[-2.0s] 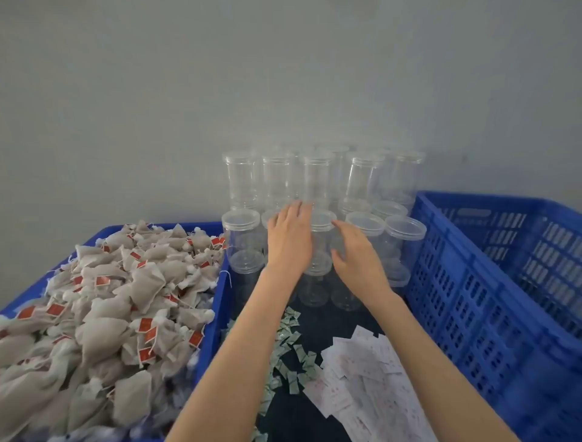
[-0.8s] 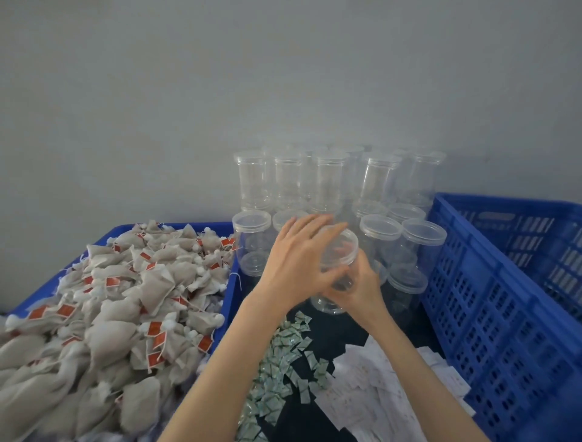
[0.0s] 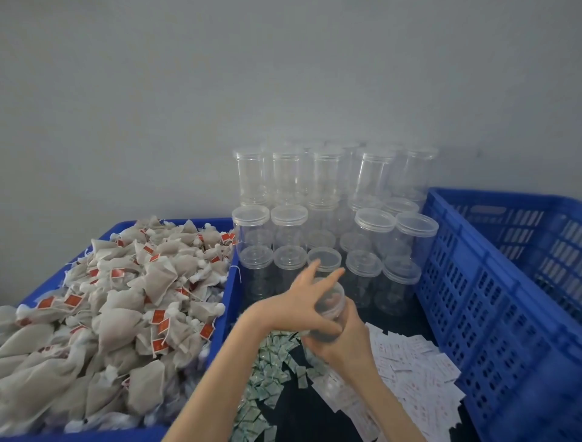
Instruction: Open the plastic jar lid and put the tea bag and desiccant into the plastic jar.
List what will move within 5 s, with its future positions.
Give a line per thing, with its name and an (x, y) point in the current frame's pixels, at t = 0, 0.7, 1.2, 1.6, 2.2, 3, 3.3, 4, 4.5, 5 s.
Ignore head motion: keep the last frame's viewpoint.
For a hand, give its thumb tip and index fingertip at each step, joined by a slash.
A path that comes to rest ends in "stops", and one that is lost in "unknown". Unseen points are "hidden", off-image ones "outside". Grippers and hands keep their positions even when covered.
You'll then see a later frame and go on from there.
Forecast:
clear plastic jar: (323, 328) (322, 317) (323, 315) (323, 319) (327, 320) (332, 320) (373, 317) (353, 314) (294, 303) (262, 314)
clear round jar lid: (325, 296) (322, 285) (327, 283) (327, 286) (328, 290) (312, 263) (316, 290) hidden hidden (324, 320)
left hand: (341, 324)/(344, 269) (351, 297)/(325, 255) (337, 309)/(326, 253) (336, 309)/(327, 252) (336, 310)/(341, 260) (333, 243)/(308, 241) (334, 301)/(298, 279) (327, 320)/(305, 308) (230, 247)/(232, 246) (214, 321)/(217, 304)
right hand: (299, 344)/(316, 302) (297, 326)/(324, 290) (301, 321)/(328, 286) (304, 328)/(326, 292) (306, 329)/(330, 293) (307, 328)/(339, 295) (345, 323)/(378, 296) (331, 329)/(361, 290) (270, 320)/(299, 279) (242, 335)/(270, 290)

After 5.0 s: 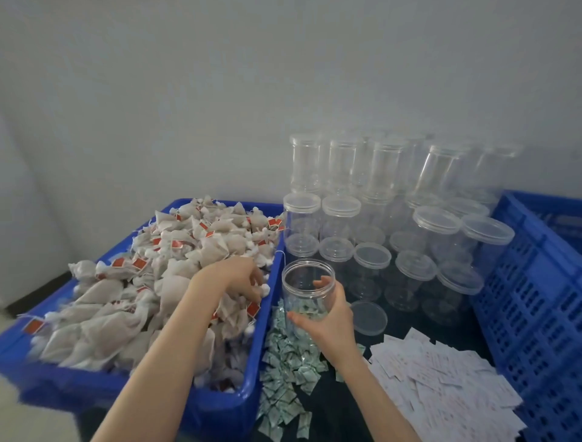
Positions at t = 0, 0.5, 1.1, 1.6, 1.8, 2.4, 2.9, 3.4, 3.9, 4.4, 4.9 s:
clear plastic jar: (307, 301) (303, 310) (299, 307) (302, 303) (303, 300) (300, 301) (305, 299) (315, 294) (320, 300) (316, 302) (320, 304)
white tea bag with red tag: hidden (254, 257) (295, 298) (302, 303) (303, 300) (300, 300) hidden hidden hidden hidden hidden
white tea bag with red tag: hidden hidden hidden hidden hidden (225, 241) (309, 279) (321, 298) (326, 307) (322, 309) hidden
white tea bag with red tag: hidden hidden hidden hidden hidden hidden hidden hidden hidden (293, 229) (323, 310)
left hand: (260, 300)/(263, 285) (255, 255)/(257, 261) (301, 278)/(306, 276) (228, 245)/(223, 246) (215, 246)/(221, 240) (221, 248)/(225, 241) (314, 282)/(320, 270) (271, 269)/(277, 258) (253, 259)/(256, 258) (286, 224)/(291, 220) (302, 258)/(313, 257)
right hand: (286, 318)/(317, 278) (283, 327)/(312, 287) (278, 324)/(306, 283) (280, 321)/(310, 278) (281, 317)/(310, 278) (277, 319)/(306, 278) (283, 313)/(309, 273) (293, 307)/(323, 268) (299, 315)/(328, 276) (296, 316)/(323, 278) (301, 321)/(326, 284)

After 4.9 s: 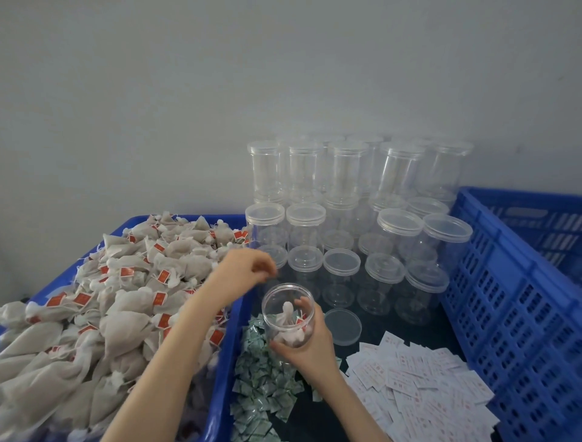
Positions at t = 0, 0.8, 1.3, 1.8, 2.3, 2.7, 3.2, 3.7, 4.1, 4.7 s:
clear plastic jar: (289, 323) (290, 321) (282, 325) (292, 324) (293, 325) (290, 318) (288, 319) (286, 323) (299, 323) (322, 322)
white tea bag with red tag: hidden (212, 263) (261, 246) (293, 278) (294, 317) (291, 315) (290, 316) (288, 319) hidden hidden
white tea bag with red tag: hidden hidden hidden hidden hidden hidden (216, 266) (282, 279) (303, 314) (322, 321)
left hand: (267, 274)/(278, 273) (214, 255)/(214, 252) (258, 233)/(263, 226) (290, 265)/(296, 259) (299, 299)/(312, 302) (209, 289)/(214, 280) (217, 265)/(222, 259) (287, 269)/(294, 262) (308, 303)/(315, 300) (296, 271)/(303, 268)
right hand: (269, 345)/(294, 300) (268, 342)/(296, 295) (263, 347)/(286, 301) (268, 344)/(296, 301) (269, 341)/(294, 296) (268, 343)/(296, 295) (265, 345)/(295, 296) (264, 346)/(289, 303) (273, 342)/(298, 295) (299, 338)/(327, 300)

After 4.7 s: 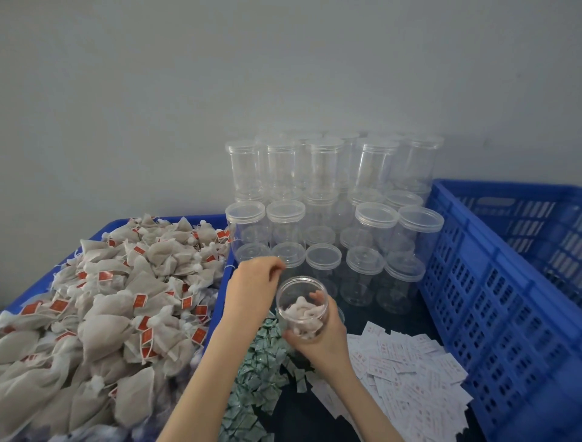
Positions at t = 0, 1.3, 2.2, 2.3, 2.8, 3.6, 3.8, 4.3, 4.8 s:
clear plastic jar: (303, 314) (340, 339) (386, 338) (391, 338) (411, 338) (403, 340) (399, 342) (392, 325) (386, 302)
white tea bag with red tag: (303, 314) (342, 340) (386, 340) (392, 341) (411, 340) hidden hidden hidden hidden
small green desiccant packet: hidden (328, 291) (400, 327) (405, 328) (425, 328) (420, 327) (417, 324) (409, 315) hidden
white printed paper slip: hidden hidden hidden hidden (366, 357) (406, 331) (400, 337) (388, 319) (387, 296)
left hand: (275, 266)/(283, 263) (332, 287)/(329, 281) (361, 373)/(355, 367) (363, 379)/(359, 368) (365, 357)/(361, 358) (381, 341)/(393, 338) (398, 339)/(401, 332) (404, 348)/(386, 286) (387, 325)/(392, 271)
right hand: (280, 332)/(307, 293) (319, 356)/(345, 317) (358, 358)/(394, 314) (363, 359)/(398, 317) (381, 359)/(420, 317) (373, 362)/(407, 320) (371, 368)/(404, 321) (367, 365)/(393, 299) (364, 302)/(387, 247)

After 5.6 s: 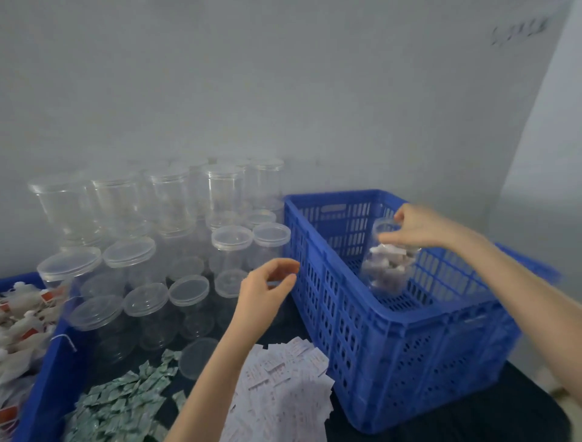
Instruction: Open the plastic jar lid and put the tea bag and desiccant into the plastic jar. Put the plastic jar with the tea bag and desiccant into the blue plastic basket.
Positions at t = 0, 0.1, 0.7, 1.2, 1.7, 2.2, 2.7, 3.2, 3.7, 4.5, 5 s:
clear plastic jar: (389, 260) (390, 282) hidden hidden hidden hidden hidden hidden hidden hidden hidden
white printed paper slip: (388, 250) (389, 273) hidden hidden hidden hidden hidden hidden hidden hidden hidden
clear plastic jar: (232, 260) (232, 260) (232, 260) (232, 260) (232, 260) (228, 260) (217, 259) (203, 303) (175, 365) (187, 361) (179, 356)
clear round jar lid: (232, 237) (232, 237) (232, 237) (232, 237) (232, 237) (226, 237) (214, 233) (199, 266) (172, 326) (178, 326) (172, 319)
left hand: (292, 274)/(302, 266) (288, 278)/(297, 270) (268, 284)/(277, 278) (257, 287)/(266, 278) (225, 271)/(219, 251) (251, 264)/(203, 235) (233, 259)/(194, 239) (209, 306)/(190, 268) (184, 340)/(179, 292) (208, 334)/(160, 289) (202, 320)/(167, 290)
right hand: (379, 239)/(406, 233) (376, 264)/(401, 255) unknown

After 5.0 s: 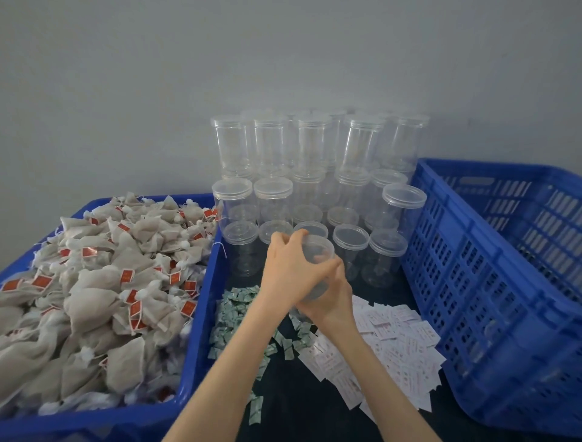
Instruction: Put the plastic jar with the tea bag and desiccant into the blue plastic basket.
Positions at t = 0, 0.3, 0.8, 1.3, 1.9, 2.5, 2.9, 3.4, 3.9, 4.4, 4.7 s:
clear plastic jar: (311, 283) (317, 284) (309, 285) (306, 293) (310, 288) (311, 290) (307, 287) (305, 288) (304, 287) (305, 287) (303, 292)
clear round jar lid: (312, 250) (321, 252) (308, 254) (308, 262) (311, 256) (312, 259) (305, 254) stops
left hand: (339, 257)/(308, 225) (306, 276)/(313, 220) (333, 257)/(300, 223) (319, 278)/(324, 236) (336, 271)/(313, 238) (335, 283)/(318, 233) (333, 260)/(292, 241) (335, 263)/(300, 229) (331, 259)/(299, 228) (331, 254)/(296, 227) (327, 266)/(312, 234)
right hand: (283, 294)/(315, 253) (296, 295)/(323, 256) (282, 300)/(311, 258) (285, 306)/(311, 259) (288, 304)/(315, 257) (288, 304)/(314, 261) (280, 303)/(310, 264) (279, 302)/(308, 257) (278, 305)/(306, 263) (279, 305)/(310, 261) (284, 307)/(309, 263)

